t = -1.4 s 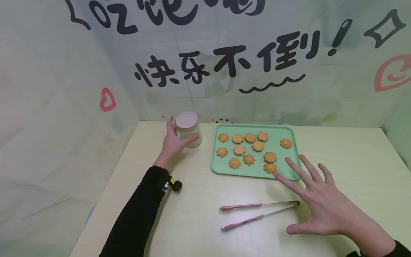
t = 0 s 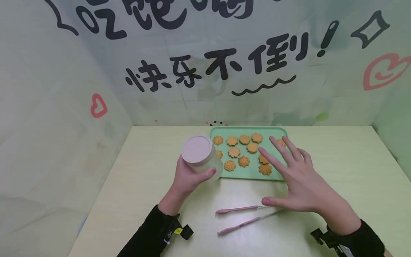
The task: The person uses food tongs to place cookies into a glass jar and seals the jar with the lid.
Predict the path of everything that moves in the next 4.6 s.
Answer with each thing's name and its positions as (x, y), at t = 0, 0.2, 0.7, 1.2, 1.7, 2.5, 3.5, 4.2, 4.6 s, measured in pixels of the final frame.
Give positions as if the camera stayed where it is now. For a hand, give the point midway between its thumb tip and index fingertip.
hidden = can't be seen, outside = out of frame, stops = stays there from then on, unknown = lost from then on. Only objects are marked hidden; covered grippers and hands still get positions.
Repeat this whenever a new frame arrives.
clear glass jar: (205, 164) (214, 173) (232, 187) (234, 190) (233, 189) (230, 190) (236, 191) (236, 196) (236, 190)
pale pink jar lid: (196, 149) (209, 159) (242, 183) (247, 187) (246, 187) (245, 188) (249, 189) (252, 195) (250, 185)
left hand: (207, 154) (216, 164) (235, 183) (238, 185) (239, 185) (237, 188) (240, 186) (242, 191) (241, 187)
right hand: (255, 174) (250, 171) (239, 173) (236, 176) (236, 178) (233, 183) (239, 180) (238, 195) (242, 178)

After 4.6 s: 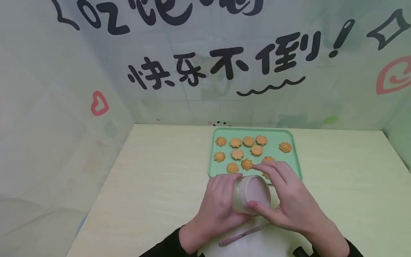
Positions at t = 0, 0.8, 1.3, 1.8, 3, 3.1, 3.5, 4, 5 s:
pale pink jar lid: (256, 193) (257, 192) (257, 197) (256, 190) (267, 187) (273, 182) (300, 162) (324, 159) (326, 163)
left hand: (244, 191) (245, 188) (245, 191) (243, 187) (242, 189) (241, 188) (239, 188) (236, 191) (237, 200)
right hand: (246, 183) (241, 186) (241, 193) (244, 186) (255, 187) (261, 180) (288, 162) (311, 156) (315, 159)

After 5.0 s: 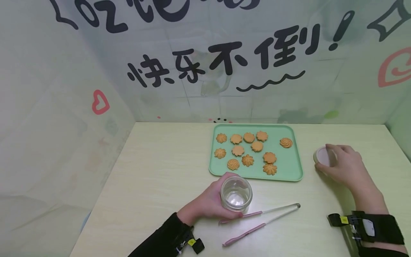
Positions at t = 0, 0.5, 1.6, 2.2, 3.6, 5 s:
clear glass jar: (236, 196) (236, 195) (236, 196) (236, 196) (236, 196) (244, 194)
pink food tongs: (260, 219) (260, 219) (260, 219) (259, 220) (281, 153) (282, 134)
right hand: (316, 155) (316, 155) (256, 201) (248, 216) (282, 160) (280, 141)

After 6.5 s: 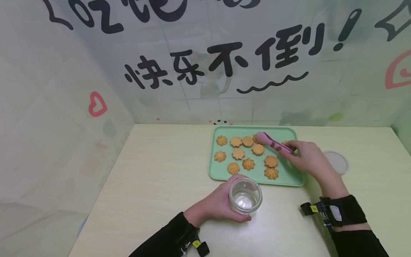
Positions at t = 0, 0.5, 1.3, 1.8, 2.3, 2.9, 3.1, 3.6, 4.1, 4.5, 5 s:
pink food tongs: (279, 146) (288, 142) (282, 178) (276, 188) (276, 189) (277, 187) (279, 171) (302, 138) (301, 144) (284, 150) (275, 155)
flower-shaped cookie: (258, 139) (263, 133) (243, 180) (239, 190) (239, 191) (243, 203) stops
right hand: (275, 149) (285, 147) (284, 184) (279, 193) (277, 195) (280, 192) (283, 179) (302, 145) (300, 150) (284, 155) (275, 160)

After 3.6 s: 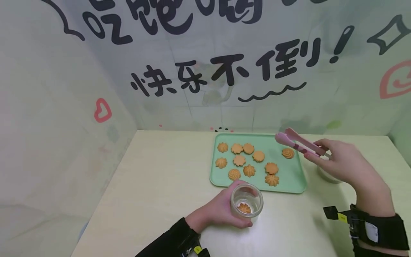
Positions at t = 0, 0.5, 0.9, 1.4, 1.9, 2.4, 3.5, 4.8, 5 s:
pink food tongs: (301, 145) (300, 151) (284, 156) (275, 161) (276, 163) (281, 157) (273, 191) (269, 197) (270, 191)
flower-shaped cookie: (258, 156) (258, 156) (258, 156) (258, 156) (260, 160) (263, 153) (244, 190) (244, 204) (244, 204)
right hand: (302, 152) (299, 156) (284, 161) (275, 166) (277, 168) (282, 162) (277, 195) (273, 201) (275, 194)

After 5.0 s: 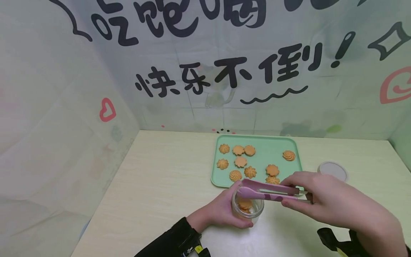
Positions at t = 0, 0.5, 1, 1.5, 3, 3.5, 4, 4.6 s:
pink food tongs: (272, 192) (290, 156) (291, 166) (291, 168) (288, 172) (288, 168) (284, 192) (275, 199)
flower-shaped cookie: (272, 170) (272, 170) (272, 170) (272, 170) (266, 169) (262, 163) (248, 192) (242, 199)
right hand: (276, 195) (291, 163) (293, 172) (294, 174) (289, 176) (291, 173) (289, 195) (279, 201)

